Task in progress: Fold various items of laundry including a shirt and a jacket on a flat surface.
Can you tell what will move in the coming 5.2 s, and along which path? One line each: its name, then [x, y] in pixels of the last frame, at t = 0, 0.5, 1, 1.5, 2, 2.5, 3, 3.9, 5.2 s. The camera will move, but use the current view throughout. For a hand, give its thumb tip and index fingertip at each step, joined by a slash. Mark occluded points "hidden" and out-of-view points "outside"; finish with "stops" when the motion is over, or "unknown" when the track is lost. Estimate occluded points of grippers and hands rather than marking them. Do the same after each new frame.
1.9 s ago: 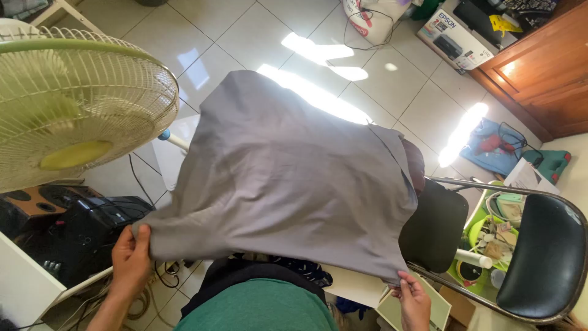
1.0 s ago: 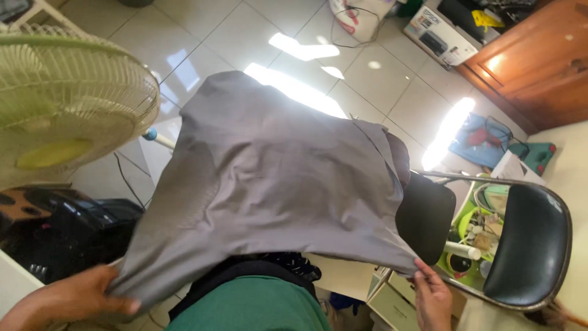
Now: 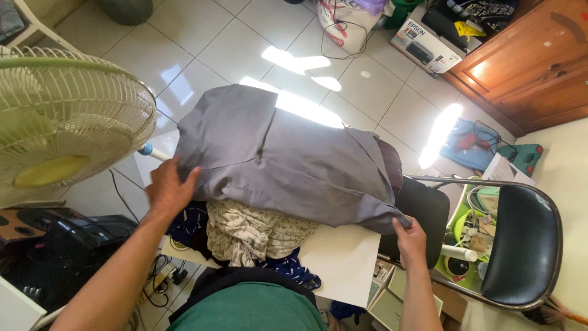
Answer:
gray long-sleeved shirt: [283, 161] [283, 161] [283, 161] [283, 161] [283, 161] [288, 170] [291, 169] [282, 173] [272, 177]
cream patterned garment: [254, 232] [254, 232] [254, 232] [280, 238] [284, 257] [287, 263] stops
left hand: [205, 176]/[184, 161] [141, 183]/[142, 181] [152, 206]/[142, 210] [242, 210]/[237, 209] [216, 224]/[212, 229] [191, 185]/[174, 180] [194, 159]/[193, 160] [178, 222]/[183, 236] [150, 213]/[131, 214]
right hand: [395, 220]/[396, 215] [420, 196]/[421, 194] [377, 228]/[380, 229] [325, 240]/[326, 246] [342, 262]/[347, 258] [401, 206]/[402, 205] [398, 209]/[412, 186] [392, 221]/[378, 230] [387, 253]/[396, 255]

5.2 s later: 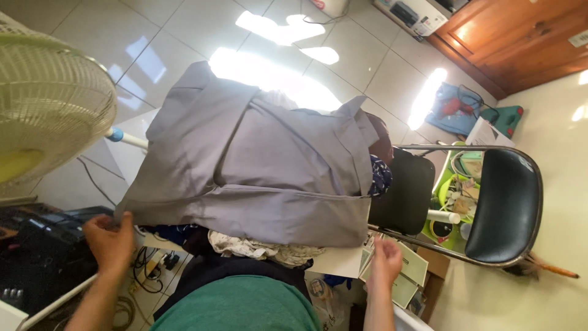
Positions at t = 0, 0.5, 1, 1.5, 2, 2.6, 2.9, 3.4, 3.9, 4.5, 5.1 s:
gray long-sleeved shirt: [257, 168] [260, 168] [262, 173] [265, 165] [261, 170] [257, 169] [264, 168] [268, 166] [270, 169] [253, 158] [273, 171]
left hand: [127, 214]/[106, 217] [254, 148]/[232, 125] [360, 144]/[338, 137] [384, 114]/[380, 113] [312, 171]/[314, 144] [296, 205]/[297, 171] [289, 202]/[285, 164] [223, 146]/[217, 140] [171, 194]/[161, 188] [171, 204]/[165, 208] [160, 222]/[160, 209]
right hand: [378, 239]/[386, 240] [346, 146]/[366, 135] [376, 141]/[376, 139] [412, 165]/[414, 168] [384, 170]/[393, 174] [373, 182]/[382, 182] [390, 187]/[395, 189] [314, 185]/[330, 175] [227, 118]/[230, 120] [303, 89]/[286, 84] [406, 234]/[379, 223]

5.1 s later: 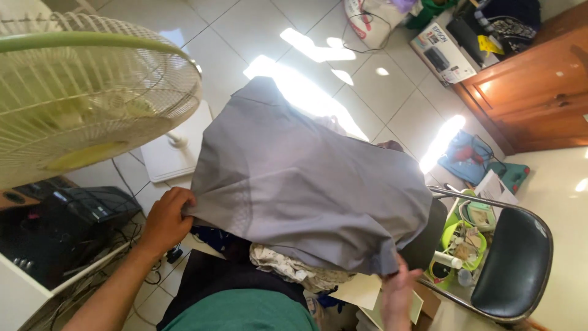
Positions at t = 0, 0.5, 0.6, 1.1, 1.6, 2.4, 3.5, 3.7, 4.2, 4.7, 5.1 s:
gray long-sleeved shirt: [303, 184] [307, 180] [307, 180] [291, 175] [287, 176] [295, 187] [292, 183] [297, 182] [285, 179] [294, 188] [294, 187]
left hand: [187, 216]/[191, 204] [239, 167]/[234, 163] [232, 163]/[228, 159] [174, 214]/[166, 220] [154, 215]/[152, 216] [133, 208]/[129, 208] [352, 262]/[370, 238] [367, 220]/[366, 209] [363, 289]/[367, 258] [265, 206]/[256, 180] [212, 136]/[202, 130]
right hand: [420, 268]/[393, 251] [436, 224]/[438, 219] [447, 231]/[450, 227] [362, 258]/[388, 242] [398, 240]/[404, 244] [396, 271]/[402, 265] [388, 246]/[387, 236] [390, 239]/[389, 232] [392, 228]/[400, 225] [360, 255]/[369, 247] [410, 191]/[413, 189]

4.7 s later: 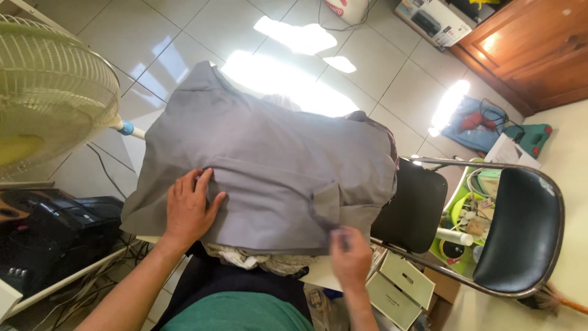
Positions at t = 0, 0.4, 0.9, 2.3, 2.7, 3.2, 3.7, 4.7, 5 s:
gray long-sleeved shirt: [262, 175] [257, 171] [257, 172] [253, 184] [245, 184] [250, 190] [252, 191] [246, 192] [254, 191]
left hand: [222, 194]/[207, 169] [169, 131]/[159, 126] [159, 98]/[160, 104] [176, 116]/[157, 122] [143, 133]/[151, 136] [150, 141]/[146, 142] [148, 231]/[141, 245] [128, 158]/[128, 159] [139, 134]/[148, 146]
right hand: [336, 237]/[345, 228] [385, 164]/[389, 161] [363, 139]/[366, 134] [376, 201]/[376, 184] [380, 195]/[379, 181] [379, 197]/[377, 183] [394, 193]/[411, 187] [391, 201]/[386, 196] [395, 180]/[399, 179]

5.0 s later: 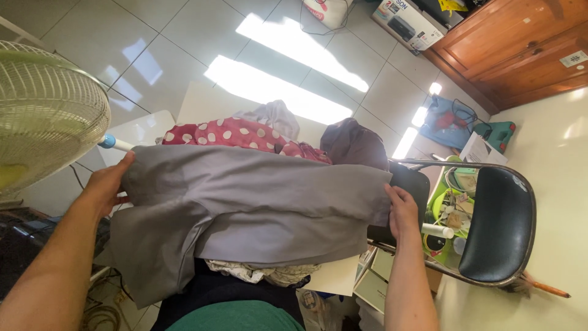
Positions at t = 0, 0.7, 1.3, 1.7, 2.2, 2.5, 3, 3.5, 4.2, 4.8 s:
gray long-sleeved shirt: [253, 207] [256, 202] [254, 200] [253, 200] [248, 199] [248, 199] [264, 202] stops
left hand: [130, 154]/[138, 164] [231, 185]/[226, 158] [233, 149]/[227, 130] [234, 151]/[228, 136] [272, 199]/[275, 168] [274, 203]/[276, 167] [241, 224]/[229, 194] [145, 279]/[142, 285] [178, 186]/[175, 168] [179, 175]/[182, 163]
right hand: [387, 188]/[390, 186] [387, 181]/[398, 172] [385, 176]/[396, 172] [392, 181]/[401, 177] [364, 220]/[361, 222] [370, 224]/[368, 226] [301, 200]/[312, 178] [199, 287]/[188, 257] [276, 241]/[290, 224] [361, 232]/[361, 230]

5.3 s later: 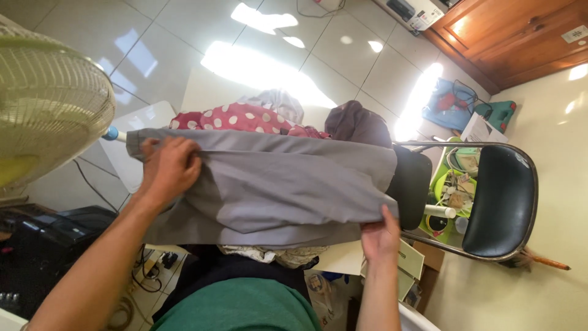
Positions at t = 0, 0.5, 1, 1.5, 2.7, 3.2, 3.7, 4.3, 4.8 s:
left hand: [196, 159]/[197, 154] [273, 225]/[277, 189] [175, 180]/[173, 186] [153, 165]/[152, 173] [189, 213]/[191, 214] [130, 158]/[129, 159] [140, 182]/[149, 167] [140, 149]/[137, 151] [144, 170]/[132, 163]
right hand: [384, 206]/[380, 197] [353, 168]/[366, 171] [366, 186]/[371, 185] [366, 201]/[371, 199] [356, 217]/[361, 211] [359, 202]/[366, 196] [359, 201]/[365, 196] [376, 194]/[380, 192] [361, 197]/[373, 191]

